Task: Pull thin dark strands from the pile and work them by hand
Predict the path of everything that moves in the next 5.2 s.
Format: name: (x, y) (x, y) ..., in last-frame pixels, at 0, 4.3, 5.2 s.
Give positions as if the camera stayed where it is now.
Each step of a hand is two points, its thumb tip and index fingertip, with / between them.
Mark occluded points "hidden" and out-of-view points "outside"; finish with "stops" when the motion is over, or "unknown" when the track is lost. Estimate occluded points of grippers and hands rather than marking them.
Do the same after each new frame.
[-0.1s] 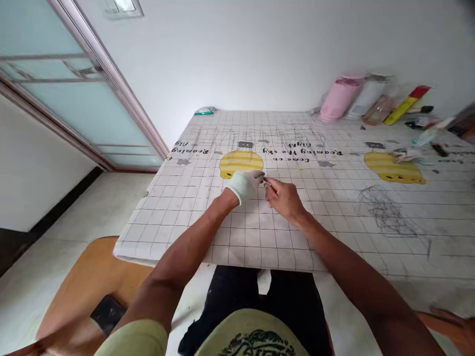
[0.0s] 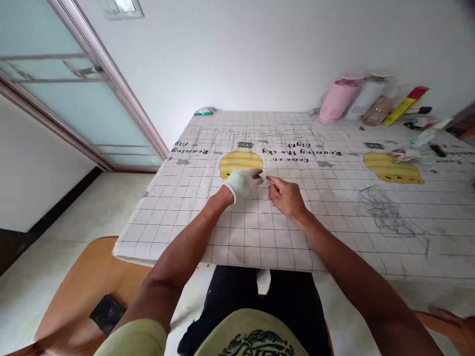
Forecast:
right hand: (268, 184)/(263, 181) (395, 197)/(395, 197) (411, 182)/(419, 183)

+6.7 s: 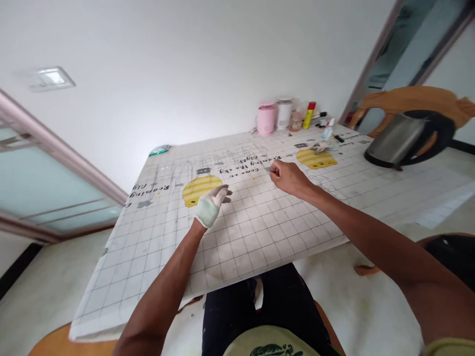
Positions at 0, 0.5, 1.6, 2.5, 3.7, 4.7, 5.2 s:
thin dark strand: (267, 169) (228, 194) (225, 194) (222, 203) (228, 209) (252, 198) (251, 206)
left hand: (227, 187)/(229, 186) (224, 195)/(229, 191) (220, 196)/(226, 194) (219, 195)/(217, 202) (227, 207)/(227, 211) (220, 191)/(224, 199) (238, 208)/(238, 198)
right hand: (273, 174)/(272, 175) (233, 193)/(232, 197) (224, 195)/(232, 202) (229, 208)/(227, 220) (233, 219)/(227, 213) (255, 197)/(256, 202) (253, 206)/(255, 213)

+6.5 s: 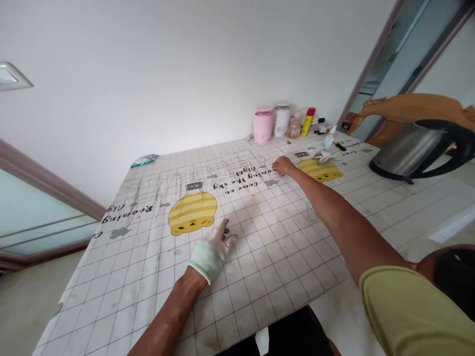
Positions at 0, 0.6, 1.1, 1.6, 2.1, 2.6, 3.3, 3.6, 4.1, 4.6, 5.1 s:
thin dark strand: hidden hidden hidden (349, 195) (318, 189) (234, 218) (233, 218) (231, 221) (234, 218) (224, 223) (224, 232)
left hand: (231, 236)/(228, 221) (229, 234)/(226, 221) (232, 231)/(229, 221) (230, 230)/(228, 220) (231, 229)/(231, 220) (225, 227)/(229, 220) (223, 226)/(229, 223) (226, 228)/(231, 226) (218, 224)/(225, 227) (213, 221)/(214, 232) (218, 228)/(222, 241)
right hand: (269, 166)/(272, 169) (292, 165)/(296, 172) (349, 202)/(355, 205) (349, 198)/(349, 198) (319, 193)/(320, 194) (239, 220)/(242, 222) (240, 212)/(234, 221) (234, 220)/(234, 221) (237, 210)/(239, 212) (231, 222)/(233, 221) (226, 233)/(233, 238)

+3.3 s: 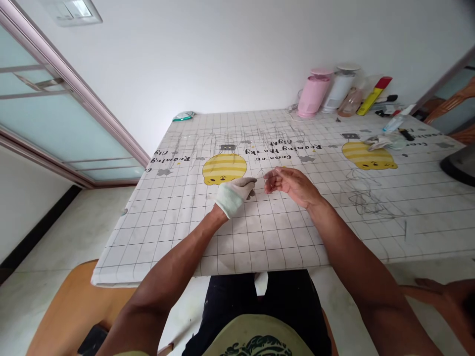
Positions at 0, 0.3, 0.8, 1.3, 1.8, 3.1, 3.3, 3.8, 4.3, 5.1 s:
thin dark strand: (264, 177) (262, 179) (267, 175) (257, 177) (256, 185) (256, 181) (257, 183) (251, 182) (251, 182) (254, 186)
left hand: (252, 183)/(258, 183) (255, 185)/(260, 185) (253, 176)/(257, 182) (248, 172)/(245, 184) (252, 179)/(252, 193) (248, 173)/(254, 183) (256, 186)/(259, 187) (245, 178)/(252, 179) (245, 179)/(252, 179) (245, 183)/(251, 184)
right hand: (276, 169)/(266, 179) (268, 176)/(266, 178) (272, 169)/(272, 172) (266, 177)/(265, 178) (258, 186)/(262, 193) (260, 186)/(262, 192) (258, 187)/(261, 194) (266, 181)/(256, 190) (260, 188)/(267, 200) (261, 197)/(256, 191)

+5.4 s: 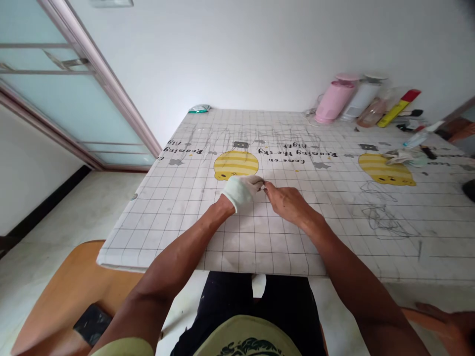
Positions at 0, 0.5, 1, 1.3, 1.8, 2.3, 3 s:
left hand: (258, 187)/(263, 189) (254, 181)/(257, 186) (254, 180)/(255, 187) (253, 177)/(254, 186) (248, 171)/(253, 173) (251, 170)/(255, 177) (238, 198)/(242, 197)
right hand: (265, 192)/(261, 189) (268, 195)/(261, 178) (262, 193)/(259, 173) (264, 194)/(258, 177) (269, 189)/(262, 191) (266, 197)/(267, 204) (264, 189)/(265, 198)

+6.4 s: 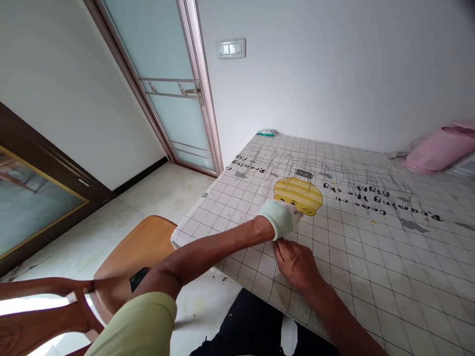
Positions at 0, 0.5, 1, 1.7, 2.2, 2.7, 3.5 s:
thin dark strand: hidden hidden hidden hidden outside outside (351, 208)
right hand: (279, 243)/(276, 249) (280, 244)/(278, 249) (281, 255)/(279, 256) outside outside outside (370, 210)/(356, 213)

